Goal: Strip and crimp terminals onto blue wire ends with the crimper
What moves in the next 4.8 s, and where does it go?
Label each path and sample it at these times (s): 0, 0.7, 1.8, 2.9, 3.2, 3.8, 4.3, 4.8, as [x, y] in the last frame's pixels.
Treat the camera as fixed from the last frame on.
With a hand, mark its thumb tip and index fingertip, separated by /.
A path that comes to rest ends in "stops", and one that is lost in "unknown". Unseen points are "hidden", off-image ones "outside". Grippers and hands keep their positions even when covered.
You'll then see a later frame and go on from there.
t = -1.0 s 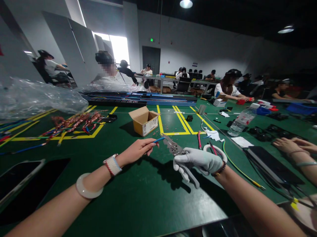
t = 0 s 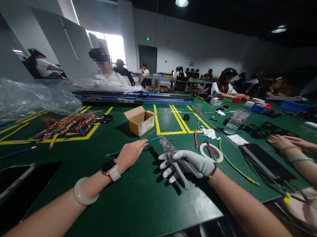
gray wire stripper/crimper pliers: [173, 158] [173, 163] [181, 141] [175, 133] [175, 136] [175, 138] stops
left hand: [147, 145]/[148, 142] [147, 145]/[148, 143] [141, 140]/[141, 139] [144, 143]/[145, 143] [145, 145]/[145, 144] [147, 147]/[147, 145] stops
right hand: [175, 159]/[163, 160] [171, 165]/[161, 160] [180, 151]/[172, 142] [176, 136]/[172, 130] [180, 140]/[175, 127] [180, 142]/[177, 124] [179, 142]/[177, 123] [178, 142]/[175, 131]

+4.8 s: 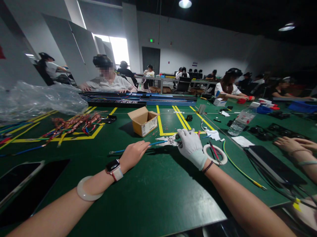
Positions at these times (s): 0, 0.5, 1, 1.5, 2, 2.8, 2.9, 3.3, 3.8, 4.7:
blue wire: [139, 147] [139, 146] [138, 148] [139, 148] [139, 154] [141, 161] [141, 167] [147, 180] [149, 182] [146, 176]
left hand: [149, 147]/[150, 146] [150, 148]/[151, 146] [150, 148]/[150, 146] [150, 148]/[152, 145] [156, 149]/[157, 151] [160, 153]/[156, 156] [163, 154]/[157, 156] [167, 158]/[159, 158] stops
right hand: [181, 143]/[178, 132] [181, 145]/[178, 139] [180, 145]/[179, 142] [181, 141]/[179, 137] [184, 139]/[178, 131] [181, 142]/[177, 126] [181, 142]/[178, 127] [181, 142]/[178, 133] [181, 144]/[178, 138] [183, 146]/[177, 141]

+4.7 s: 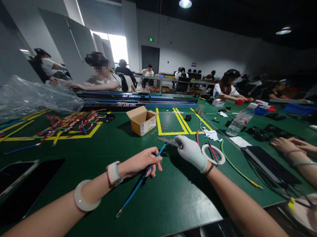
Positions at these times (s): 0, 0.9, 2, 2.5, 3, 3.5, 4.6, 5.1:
blue wire: [144, 176] [145, 178] [136, 160] [140, 147] [139, 147] [139, 151] [141, 164] [143, 149]
gray wire stripper/crimper pliers: [178, 144] [178, 141] [162, 102] [184, 126] [180, 136] [179, 139] [180, 139] [177, 142]
left hand: [165, 157]/[159, 158] [166, 156]/[161, 160] [157, 150]/[157, 156] [152, 142]/[154, 144] [150, 142]/[151, 144] [152, 145]/[152, 148] [160, 144]/[161, 149] [159, 141]/[159, 146]
right hand: [182, 146]/[176, 141] [182, 141]/[179, 137] [161, 102]/[157, 98] [180, 129]/[180, 128] [179, 139]/[182, 129] [176, 141]/[180, 138] [178, 141]/[180, 140] [174, 145]/[179, 151]

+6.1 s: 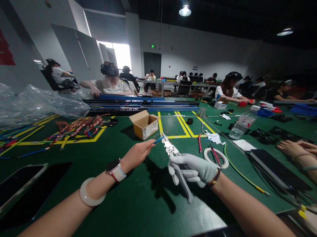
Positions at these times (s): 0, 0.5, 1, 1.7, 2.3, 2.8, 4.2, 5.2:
blue wire: [141, 151] [141, 149] [141, 143] [141, 153] [141, 153] [141, 155] [140, 157] [139, 156]
gray wire stripper/crimper pliers: [176, 160] [176, 155] [187, 142] [176, 144] [174, 146] stops
left hand: [154, 146]/[158, 145] [154, 145]/[156, 144] [150, 141]/[153, 140] [152, 151]/[154, 150] [152, 153]/[153, 151] stops
right hand: [171, 157]/[172, 174] [172, 161]/[171, 167] [186, 147]/[184, 144] [181, 148]/[176, 132] [176, 149]/[176, 132] [177, 149]/[175, 135] [178, 153]/[176, 146] [177, 151]/[176, 144]

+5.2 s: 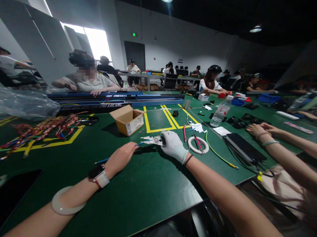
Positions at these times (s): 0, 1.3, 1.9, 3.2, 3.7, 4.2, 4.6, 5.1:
right hand: [162, 143]/[162, 137] [163, 142]/[159, 132] [163, 142]/[161, 135] [160, 143]/[161, 139] [162, 141]/[160, 138] [163, 140]/[162, 137] [166, 137]/[163, 131] [169, 138]/[162, 126]

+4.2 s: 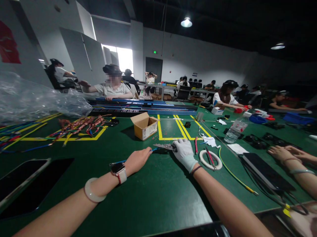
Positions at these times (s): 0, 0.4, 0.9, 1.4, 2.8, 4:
blue wire: [136, 157] [139, 155] [142, 156] [146, 159] [148, 161] [137, 156]
gray wire stripper/crimper pliers: [173, 147] [174, 144] [174, 144] [174, 142] [174, 144] [156, 112]
left hand: [152, 153]/[151, 153] [153, 149]/[154, 150] [157, 149]/[156, 153] [160, 151]/[158, 155] [162, 153]/[159, 156] [150, 152]/[150, 153]
right hand: [175, 148]/[174, 145] [178, 146]/[175, 139] [181, 147]/[175, 134] [178, 146]/[177, 133] [178, 146]/[176, 140] [157, 108]/[156, 109]

